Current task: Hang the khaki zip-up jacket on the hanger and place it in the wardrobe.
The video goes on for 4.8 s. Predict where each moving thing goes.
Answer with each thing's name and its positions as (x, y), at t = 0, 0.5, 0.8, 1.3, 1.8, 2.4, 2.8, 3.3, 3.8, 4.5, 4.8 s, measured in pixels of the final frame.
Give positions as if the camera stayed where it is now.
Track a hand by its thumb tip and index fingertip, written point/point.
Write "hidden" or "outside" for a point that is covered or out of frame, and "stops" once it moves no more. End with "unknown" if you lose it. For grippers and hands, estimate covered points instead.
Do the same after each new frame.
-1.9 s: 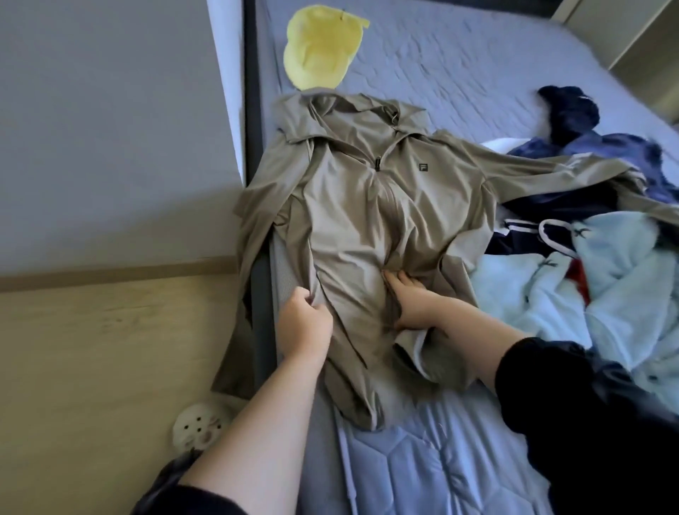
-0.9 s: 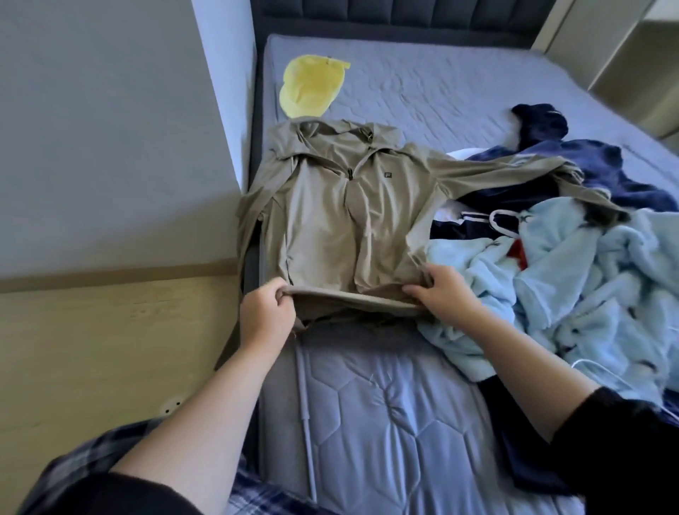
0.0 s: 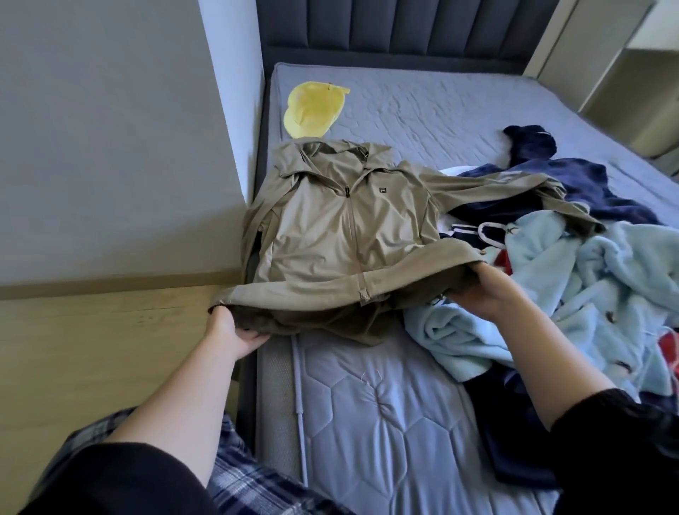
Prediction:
khaki zip-up jacket: (352, 239) (357, 251) (359, 253) (354, 249) (354, 260) stops
white wire hanger: hidden hidden hidden outside outside outside outside outside outside (659, 465) outside
white wire hanger: (616, 403) (616, 403) (616, 403) (616, 403) (616, 403) (616, 403) (616, 403) (668, 454) (623, 421) (607, 440) (613, 424)
left hand: (233, 305)/(250, 301) (224, 335)/(227, 336) (251, 336)/(255, 313) (251, 344)/(258, 313) (311, 355)/(321, 348) (375, 357)/(368, 322) (432, 386)/(437, 343) (414, 387)/(427, 344) (412, 387)/(423, 344) (486, 382)/(517, 340) (508, 394)/(522, 353)
right hand: (458, 260)/(441, 258) (492, 282)/(491, 287) (496, 316)/(493, 301) (490, 342)/(482, 334) (421, 366)/(409, 356) (442, 373)/(426, 343) (533, 367)/(532, 343) (555, 359)/(544, 353) (520, 351)/(507, 346) (622, 387)/outside (619, 358)/(651, 346)

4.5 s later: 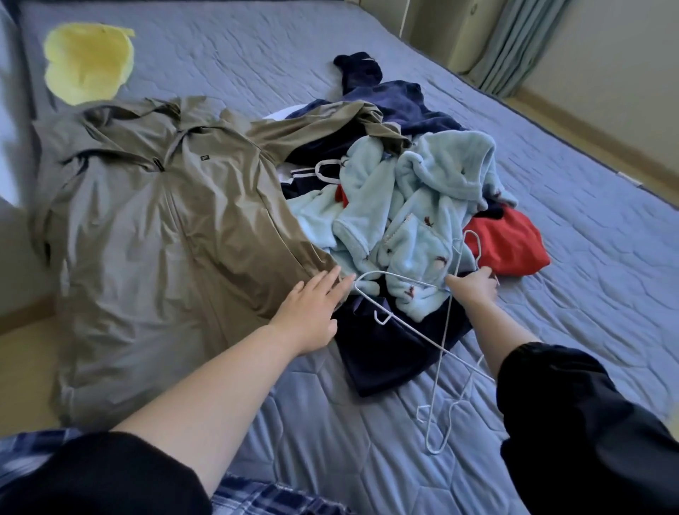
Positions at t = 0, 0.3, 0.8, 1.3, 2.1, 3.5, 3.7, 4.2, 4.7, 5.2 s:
white wire hanger: (448, 334) (443, 331) (426, 245) (397, 249) (297, 253) (276, 304) (267, 318) (287, 318) (269, 223) (229, 213)
white wire hanger: (451, 319) (447, 306) (496, 233) (438, 229) (399, 297) (433, 278) (439, 275) (419, 225) (480, 220) (506, 265)
left hand: (336, 316)/(352, 268) (353, 319)/(361, 278) (353, 323)/(367, 305) (282, 245)/(297, 246) (237, 270)/(254, 267) (253, 279)/(236, 291) (276, 276)/(260, 284) (247, 288)/(232, 299) (212, 250)/(210, 263) (207, 244)/(207, 258)
right hand: (446, 275)/(484, 274) (434, 254)/(453, 235) (403, 194)/(421, 169) (335, 211)/(342, 181) (307, 261)/(311, 231) (330, 259)/(325, 258) (331, 251)/(328, 249) (378, 204)/(364, 198) (391, 187)/(372, 154) (347, 216)/(349, 172)

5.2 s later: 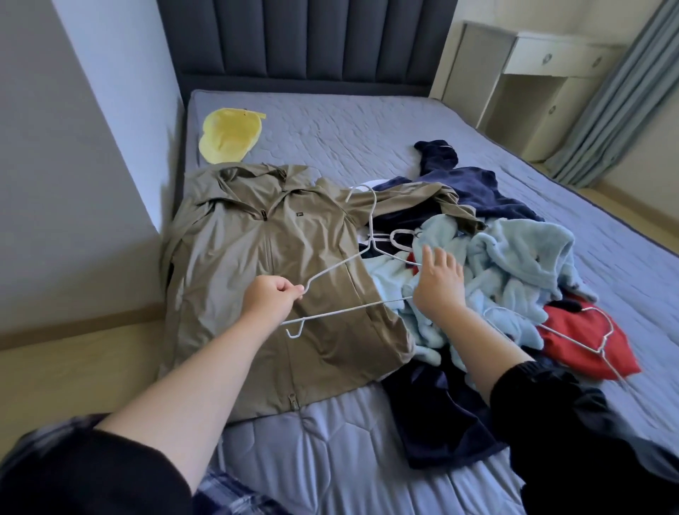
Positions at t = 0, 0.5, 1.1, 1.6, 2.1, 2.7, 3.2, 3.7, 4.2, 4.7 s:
khaki zip-up jacket: (272, 278) (272, 278) (272, 278) (272, 278) (275, 264) (267, 254) (260, 263) (250, 271) (225, 274) (138, 182)
white wire hanger: (373, 276) (313, 246) (311, 228) (310, 252) (310, 250) (314, 220) (295, 193) (290, 195) (251, 196) (211, 84)
left hand: (299, 287)/(299, 299) (215, 276)/(219, 265) (209, 253)/(209, 243) (227, 218)/(217, 198) (218, 203)/(221, 202) (203, 200)/(205, 200) (157, 188)/(158, 190) (133, 175)/(140, 175) (210, 200)/(223, 202) (25, 22)/outside
right hand: (419, 283)/(426, 244) (344, 235)/(337, 231) (330, 225)/(328, 225) (325, 246)/(323, 241) (326, 246)/(322, 243) (324, 211)/(326, 218) (301, 177)/(313, 191) (299, 169)/(308, 185) (247, 175)/(255, 193) (208, 39)/(232, 62)

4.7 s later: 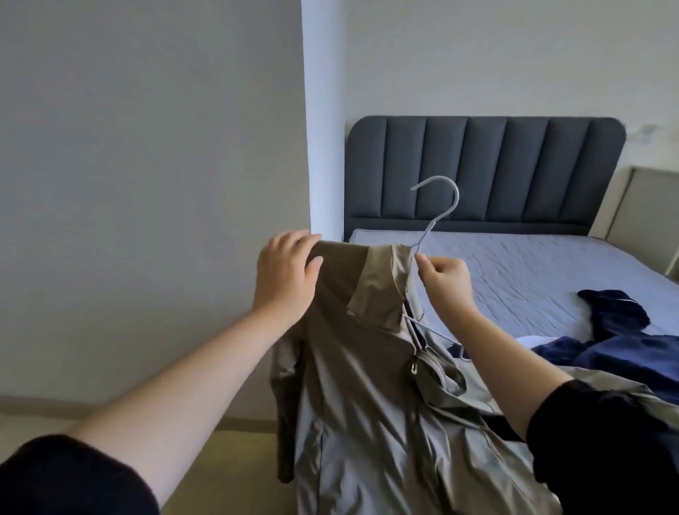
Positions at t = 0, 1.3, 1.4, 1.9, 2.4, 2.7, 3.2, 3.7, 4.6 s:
khaki zip-up jacket: (382, 404) (282, 376) (276, 380) (298, 396) (177, 352) (76, 343) (41, 371) (139, 363) (182, 355)
white wire hanger: (416, 287) (286, 236) (268, 245) (218, 269) (55, 217) outside (35, 234) (35, 209) (131, 194)
left hand: (314, 255)/(315, 238) (266, 220)/(257, 222) (247, 234)/(231, 244) (189, 257)/(162, 271) (6, 205)/outside outside outside (8, 204)/outside (59, 193)/(33, 209)
right hand: (417, 254)/(438, 276) (310, 315)/(317, 316) (340, 307)/(337, 308) (366, 259)/(362, 263) (223, 148)/(202, 144) (138, 111)/(121, 107) (103, 138)/(81, 141) (143, 197)/(154, 201) (238, 165)/(252, 174)

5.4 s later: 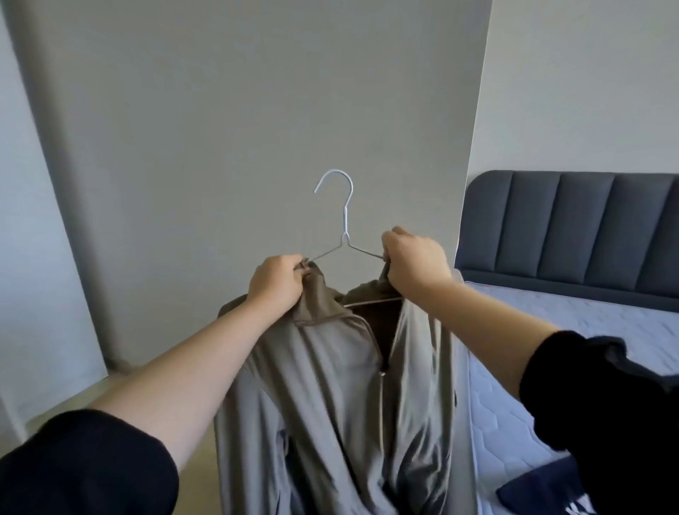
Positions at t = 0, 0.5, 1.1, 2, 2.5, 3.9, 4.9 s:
khaki zip-up jacket: (355, 404) (334, 415) (348, 415) (364, 417) (364, 420) outside outside
white wire hanger: (346, 265) (364, 286) (369, 283) (386, 284) (389, 281) outside (590, 436)
left hand: (299, 266)/(300, 276) (316, 275)/(308, 286) (307, 280)/(291, 301) (331, 272)/(326, 263) (338, 265)/(324, 275) (651, 40)/(616, 53) (533, 423)/(527, 413)
right hand: (397, 257)/(390, 256) (378, 283)/(399, 299) (384, 281)/(398, 300) (401, 281)/(417, 300) (394, 281)/(407, 280) outside (600, 432)/(618, 440)

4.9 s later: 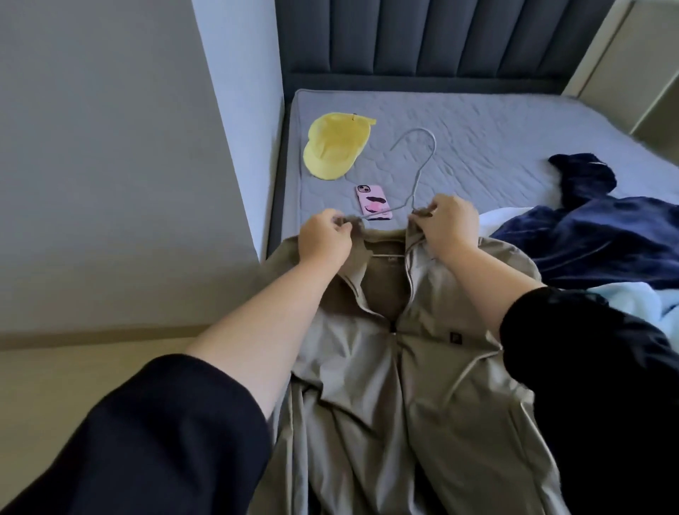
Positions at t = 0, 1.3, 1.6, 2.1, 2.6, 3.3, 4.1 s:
khaki zip-up jacket: (398, 388) (400, 390) (395, 391) (392, 385) (392, 387) (391, 387) (360, 356)
white wire hanger: (401, 223) (375, 245) (375, 245) (375, 245) (375, 245) (375, 245) (322, 171)
left hand: (347, 228)/(343, 219) (382, 341)/(377, 349) (380, 350)/(370, 355) (379, 306)/(368, 322) (368, 329)/(356, 339) (378, 326)/(364, 343) (290, 191)/(268, 177)
right hand: (412, 215)/(428, 218) (394, 311)/(394, 312) (399, 269)/(397, 270) (397, 278)/(396, 280) (400, 247)/(397, 249) (422, 260)/(425, 265) (383, 177)/(388, 188)

